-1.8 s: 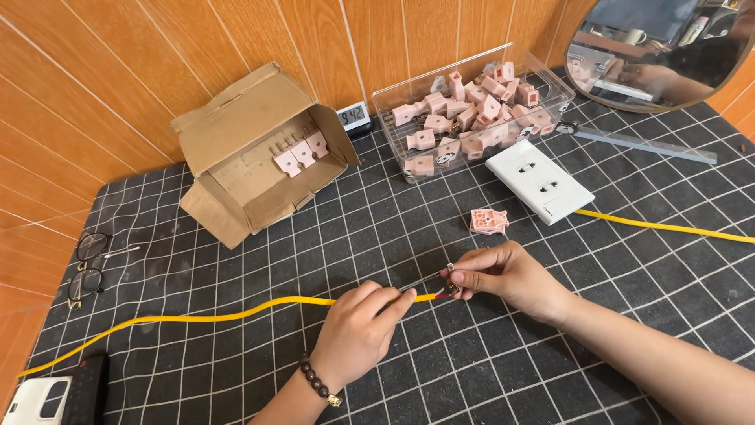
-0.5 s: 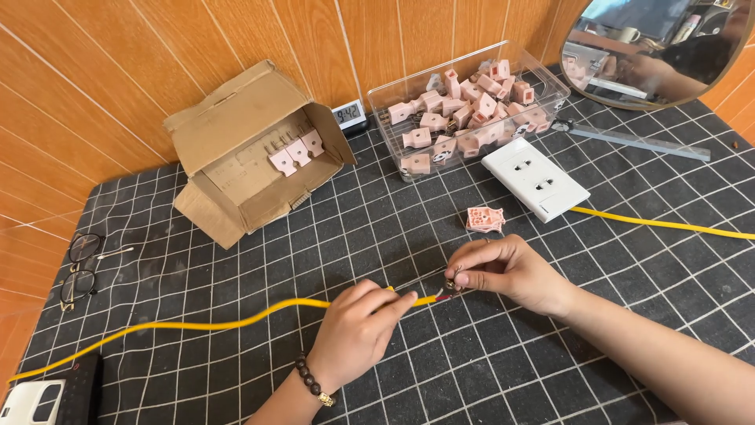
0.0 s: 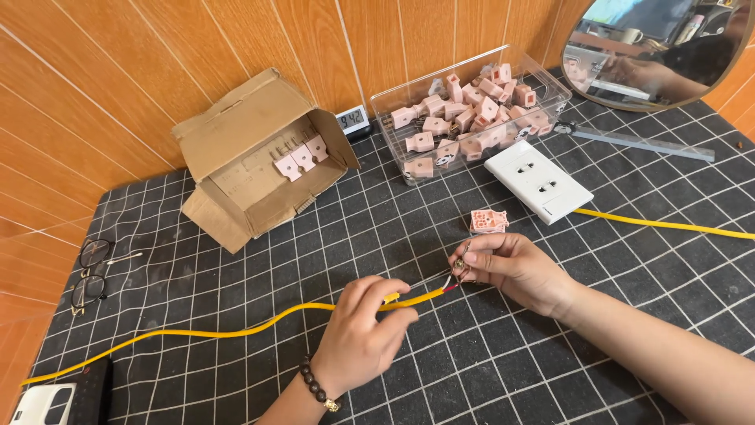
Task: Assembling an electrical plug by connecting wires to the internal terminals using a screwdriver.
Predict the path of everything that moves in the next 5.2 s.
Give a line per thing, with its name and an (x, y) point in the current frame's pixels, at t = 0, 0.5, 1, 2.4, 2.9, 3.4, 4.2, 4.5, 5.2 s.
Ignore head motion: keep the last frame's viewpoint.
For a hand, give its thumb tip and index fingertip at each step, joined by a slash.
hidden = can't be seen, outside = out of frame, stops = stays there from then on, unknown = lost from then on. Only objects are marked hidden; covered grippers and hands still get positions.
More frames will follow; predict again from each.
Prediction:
yellow and blue screwdriver: (392, 297) (403, 308) (388, 290) (390, 290) (390, 293) (393, 299) (388, 300) (392, 300) (387, 336)
metal plug prong terminal: (459, 262) (466, 246) (463, 250) (458, 264) stops
left hand: (403, 318)/(409, 317) (408, 314)/(397, 305) (389, 301)/(386, 283) (383, 300)/(389, 282) (383, 303)/(399, 301) (391, 306)/(394, 293) (394, 306)/(402, 290) (394, 309)/(397, 287) (406, 312)/(404, 311)
right hand: (468, 259)/(457, 255) (473, 244)/(462, 237) (471, 255)/(460, 245) (467, 270)/(462, 260) (464, 272)/(458, 266) (461, 275)/(457, 270) (463, 272)/(458, 269) (464, 270)/(459, 266) (466, 258)/(460, 263)

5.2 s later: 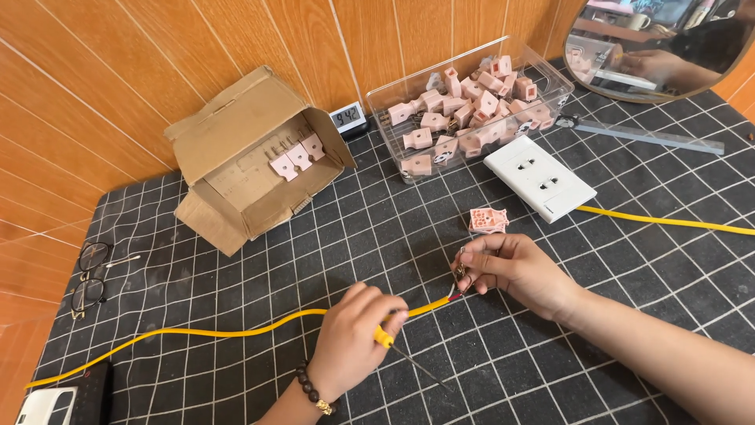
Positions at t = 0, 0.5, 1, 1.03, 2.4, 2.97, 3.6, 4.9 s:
yellow and blue screwdriver: (385, 339) (385, 338) (385, 339) (385, 339) (389, 331) (390, 308) (378, 305) (387, 298)
metal plug prong terminal: (458, 267) (437, 243) (436, 242) (436, 242) (443, 247) (445, 245) (445, 253) (450, 254)
left hand: (404, 314)/(401, 313) (401, 313)/(404, 304) (404, 316)/(407, 306) (404, 316)/(407, 306) (404, 314)/(402, 302) (401, 324)/(381, 304) (378, 307)/(370, 300) (379, 307)/(395, 302)
right hand: (465, 258)/(458, 263) (470, 291)/(463, 274) (465, 266)/(462, 261) (465, 264)/(460, 259) (468, 256)/(458, 262) (469, 265)/(457, 253) (468, 273)/(455, 265) (466, 271)/(457, 264)

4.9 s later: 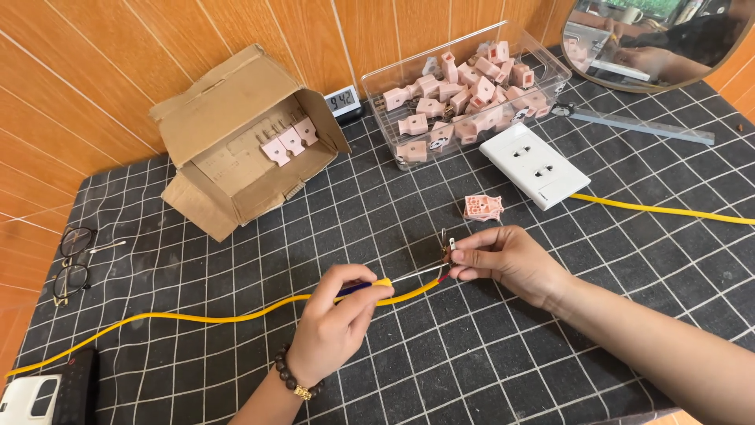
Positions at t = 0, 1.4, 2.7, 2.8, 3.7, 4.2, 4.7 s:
yellow and blue screwdriver: (382, 284) (384, 293) (351, 241) stops
pink plug housing base half: (481, 207) (481, 207) (481, 207) (481, 207) (473, 208) (469, 220) (453, 246)
metal plug prong terminal: (445, 242) (446, 251) (442, 236) (438, 236) (431, 234) (402, 230) (431, 238)
metal plug prong terminal: (452, 250) (451, 255) (449, 247) (448, 247) (438, 242) (409, 226) (436, 232)
left hand: (373, 294)/(390, 288) (387, 302)/(390, 287) (346, 262)/(355, 256) (349, 268)/(356, 256) (399, 303)/(406, 287) (398, 303)/(402, 289) (396, 301)/(415, 281)
right hand: (460, 259)/(451, 252) (454, 261)/(448, 257) (449, 250)/(445, 247) (447, 253)/(443, 250) (483, 217)/(471, 197) (466, 224)/(463, 218) (446, 260)/(434, 250)

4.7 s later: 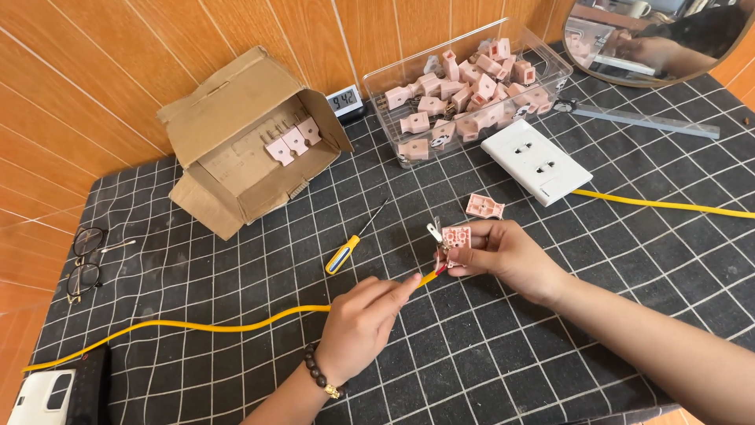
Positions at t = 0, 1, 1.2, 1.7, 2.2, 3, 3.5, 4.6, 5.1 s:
yellow electrical cable: (241, 328) (239, 341) (240, 342) (242, 345) (241, 346) (235, 356) (171, 341) (236, 354) (237, 356)
pink plug housing base half: (457, 242) (451, 251) (452, 248) (451, 250) (432, 286) (426, 302) (426, 308) (430, 297) (429, 296)
pink plug housing cover half: (485, 207) (485, 207) (485, 207) (485, 207) (485, 207) (485, 207) (498, 209) (398, 279) (393, 281)
metal plug prong terminal: (434, 234) (444, 241) (444, 241) (441, 242) (419, 278) (412, 288) (414, 299) (418, 287) (420, 286)
metal plug prong terminal: (439, 228) (451, 240) (455, 241) (454, 242) (433, 276) (420, 283) (424, 293) (430, 283) (431, 282)
left hand: (400, 296)/(419, 276) (396, 297)/(418, 281) (398, 295)/(418, 277) (406, 305)/(428, 289) (411, 298)/(408, 268) (412, 291)/(410, 272) (492, 213)/(487, 209) (389, 269)/(405, 262) (389, 261)/(380, 235)
right hand: (450, 256)/(437, 246) (446, 259)/(433, 249) (449, 251)/(436, 245) (453, 249)/(434, 241) (428, 289)/(408, 287) (415, 307)/(414, 318) (412, 309)/(412, 320) (425, 297)/(418, 307) (420, 293)/(407, 300)

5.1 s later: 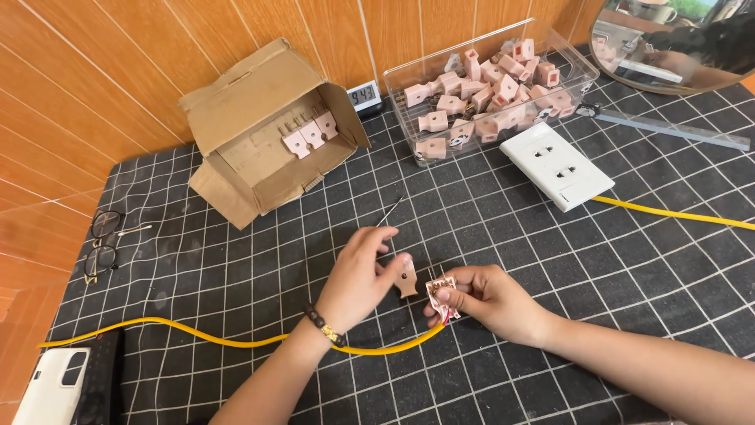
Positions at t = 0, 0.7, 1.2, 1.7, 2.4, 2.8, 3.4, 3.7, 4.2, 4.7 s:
yellow electrical cable: (250, 345) (250, 324) (251, 325) (252, 325) (255, 323) (258, 325) (264, 333) (263, 335) stops
pink plug housing base half: (442, 296) (454, 269) (455, 276) (456, 267) (455, 261) (467, 242) (468, 249) (464, 250) (454, 266) (446, 284)
pink plug housing cover half: (406, 279) (427, 269) (445, 277) (448, 268) (449, 262) (457, 241) (458, 249) (456, 251) (448, 265) (439, 285)
metal plug prong terminal: (433, 286) (444, 257) hidden hidden hidden (461, 217) (457, 224) (452, 227) (438, 250) (424, 273)
metal plug prong terminal: (445, 282) (455, 257) hidden hidden hidden (471, 217) (468, 223) (463, 226) (448, 247) (432, 270)
left hand: (403, 259)/(395, 233) (444, 295)/(424, 262) (458, 304)/(444, 274) (457, 289)/(446, 265) (449, 289)/(454, 256) (440, 289)/(447, 271) (452, 299)/(463, 280) (451, 299)/(458, 283) (455, 293)/(453, 269) (446, 287)/(450, 269)
right hand: (433, 293)/(419, 299) (448, 264)/(438, 267) (444, 277)/(431, 275) (439, 285)/(428, 271) (443, 262)/(432, 255) (467, 242)/(442, 246) (469, 247)/(451, 248) (464, 253)/(443, 249) (444, 275)/(432, 278) (438, 300)/(434, 299)

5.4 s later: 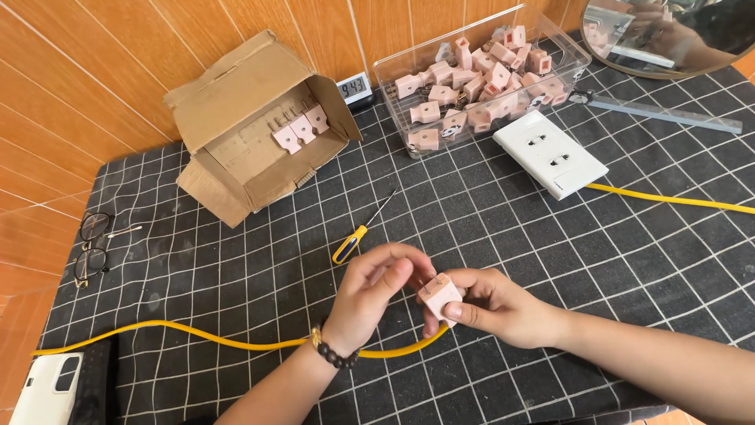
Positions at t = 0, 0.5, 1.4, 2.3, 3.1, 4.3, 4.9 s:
yellow electrical cable: (250, 347) (250, 349) (249, 351) (251, 344) (251, 307) stops
yellow and blue screwdriver: (360, 231) (360, 231) (360, 231) (360, 231) (403, 254) (411, 261) (415, 263)
pink plug housing base half: (441, 297) (440, 320) (436, 290) (441, 276) (469, 219) stops
pink plug housing cover half: (431, 295) (429, 315) (441, 289) (442, 277) (467, 223) (462, 226) (459, 227)
metal plug prong terminal: (425, 284) (423, 311) (412, 266) (426, 255) hidden (456, 204) (455, 205)
metal plug prong terminal: (436, 280) (434, 303) (423, 260) (439, 251) hidden (468, 203) (466, 205)
left hand: (409, 265)/(432, 269) (426, 294)/(450, 296) (436, 271)/(430, 298) (411, 257)/(393, 269) (404, 268)/(403, 245) (407, 277)/(421, 266) (417, 277)/(426, 262)
right hand: (447, 311)/(422, 312) (446, 329)/(423, 335) (440, 294)/(421, 311) (436, 294)/(426, 297) (460, 235)/(446, 225) (455, 240)/(444, 232) (452, 239)/(441, 236)

